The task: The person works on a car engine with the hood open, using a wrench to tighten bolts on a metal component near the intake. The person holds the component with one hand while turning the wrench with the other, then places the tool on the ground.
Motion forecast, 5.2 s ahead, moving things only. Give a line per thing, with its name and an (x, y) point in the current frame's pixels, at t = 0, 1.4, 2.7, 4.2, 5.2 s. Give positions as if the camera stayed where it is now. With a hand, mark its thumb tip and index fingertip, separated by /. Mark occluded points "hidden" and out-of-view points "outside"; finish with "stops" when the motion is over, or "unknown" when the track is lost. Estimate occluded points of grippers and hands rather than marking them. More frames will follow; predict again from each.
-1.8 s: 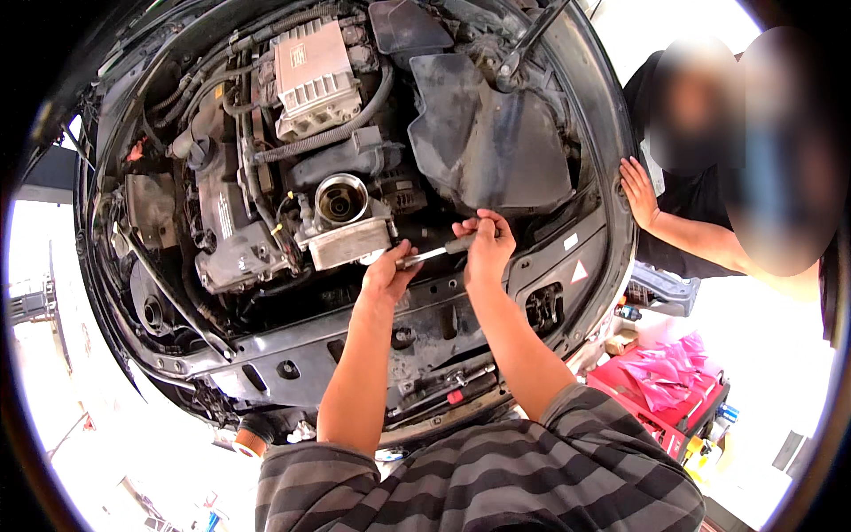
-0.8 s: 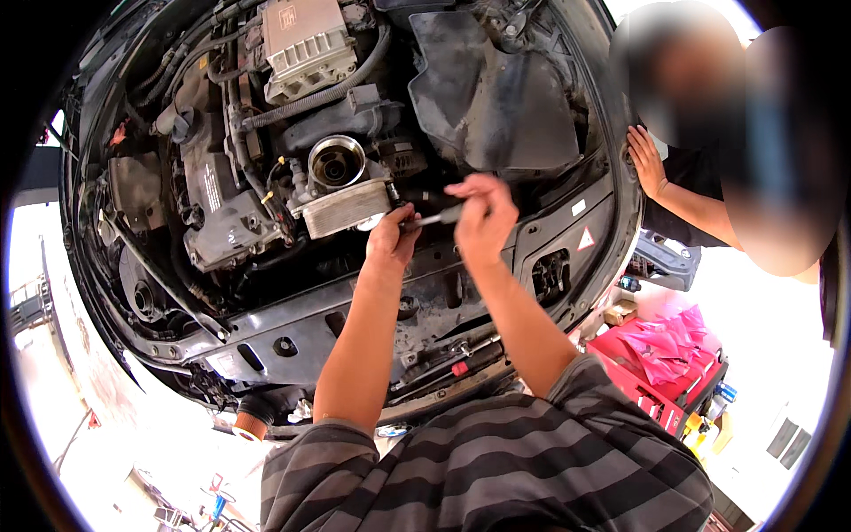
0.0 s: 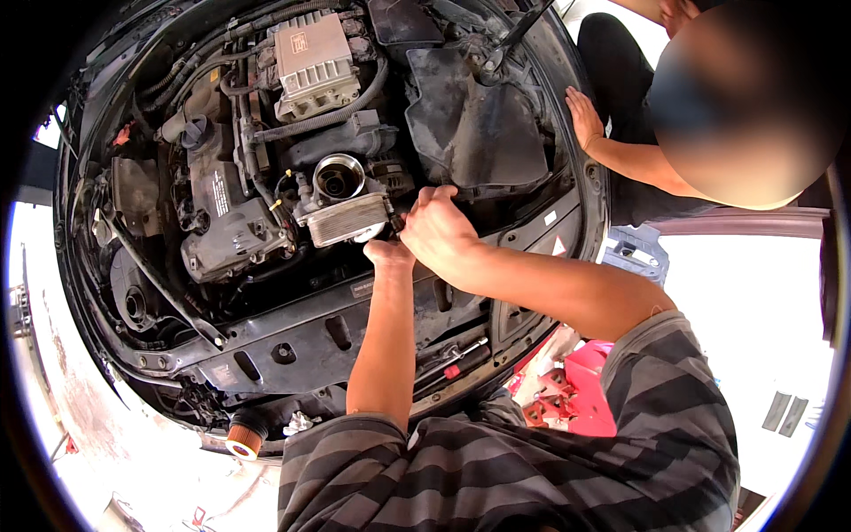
ratchet wrench with black grip: (402, 227) (422, 229) (420, 222) (344, 252) (345, 251)
left hand: (364, 222)/(384, 197) (342, 246)/(378, 229) (381, 224)/(385, 215) (305, 241)/(313, 242) (302, 243)/(303, 241)
right hand: (431, 232)/(436, 224) (440, 230)/(464, 218) (441, 225)/(461, 206) (358, 256)/(382, 242) (358, 258)/(378, 237)

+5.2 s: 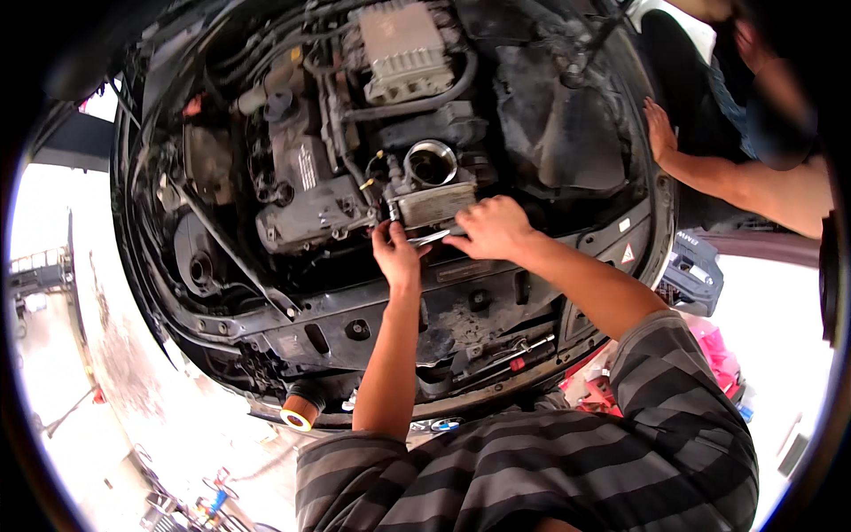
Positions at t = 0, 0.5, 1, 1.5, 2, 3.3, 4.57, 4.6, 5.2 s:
ratchet wrench with black grip: (436, 235) (513, 248) (503, 220) (486, 214) (510, 222) (502, 215) (434, 467) (429, 488) (439, 476)
left hand: (393, 223)/(393, 221) (474, 232)/(474, 227) (460, 213)/(463, 211) (468, 209)/(475, 205) (471, 208)/(473, 205) (461, 194)/(469, 200) (407, 495)/(411, 491) (409, 506)/(413, 502) (417, 497)/(422, 495)
right hand: (451, 243)/(471, 226) (538, 256)/(554, 241) (530, 224)/(542, 210) (520, 205)/(522, 208) (530, 228)/(542, 214) (522, 222)/(536, 208) (518, 370)/(518, 349) (516, 364)/(514, 341) (513, 344)/(501, 331)

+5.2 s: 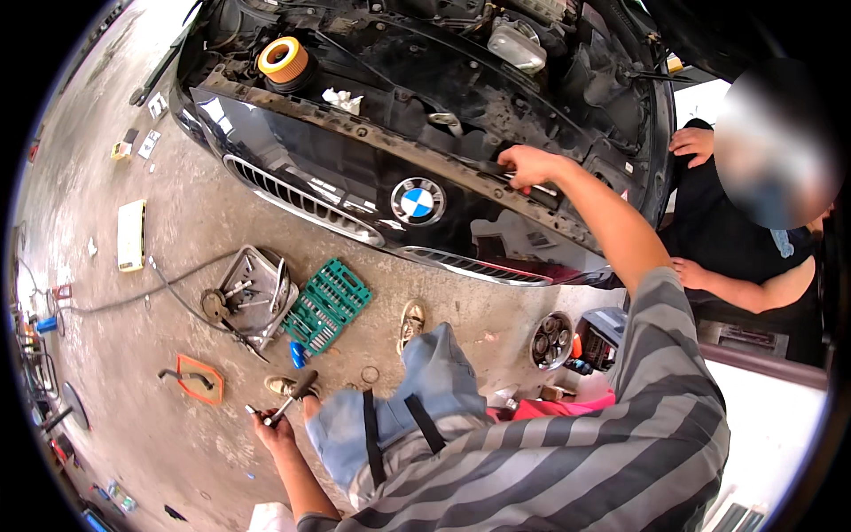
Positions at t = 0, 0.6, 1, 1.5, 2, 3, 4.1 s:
ratchet wrench with black grip: (291, 398) (291, 391) (270, 343) (265, 326) hidden hidden hidden
bunch of hand tools with red-handled driver: (527, 180) (510, 247) (298, 311) (280, 298) (268, 300) stops
crumpled white tissue: (342, 100) (342, 100) (342, 100) (342, 100) (342, 100) (324, 100) hidden
left hand: (249, 413)/(256, 412) (257, 384)/(262, 384) (254, 323)/(256, 329) (252, 325)/(248, 325) (264, 290)/(253, 278) (328, 106)/(327, 100) (269, 316)/(252, 321)
right hand: (516, 182)/(506, 169) (483, 261)/(477, 252) (289, 316)/(295, 319) (274, 298)/(276, 290) (513, 160)/(512, 148) (507, 118)/(515, 99) unknown

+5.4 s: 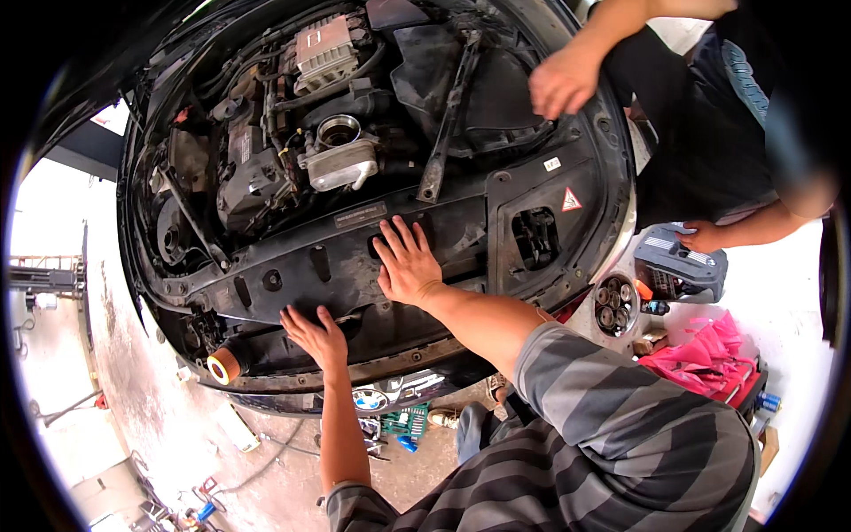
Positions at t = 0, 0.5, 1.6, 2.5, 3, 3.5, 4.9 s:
right hand: (387, 270)/(380, 241) (384, 271)/(379, 242) (352, 19)/(355, 8) (359, 7)/outside (584, 366)/(587, 364) (584, 393)/(583, 395) (527, 409)/(516, 411)

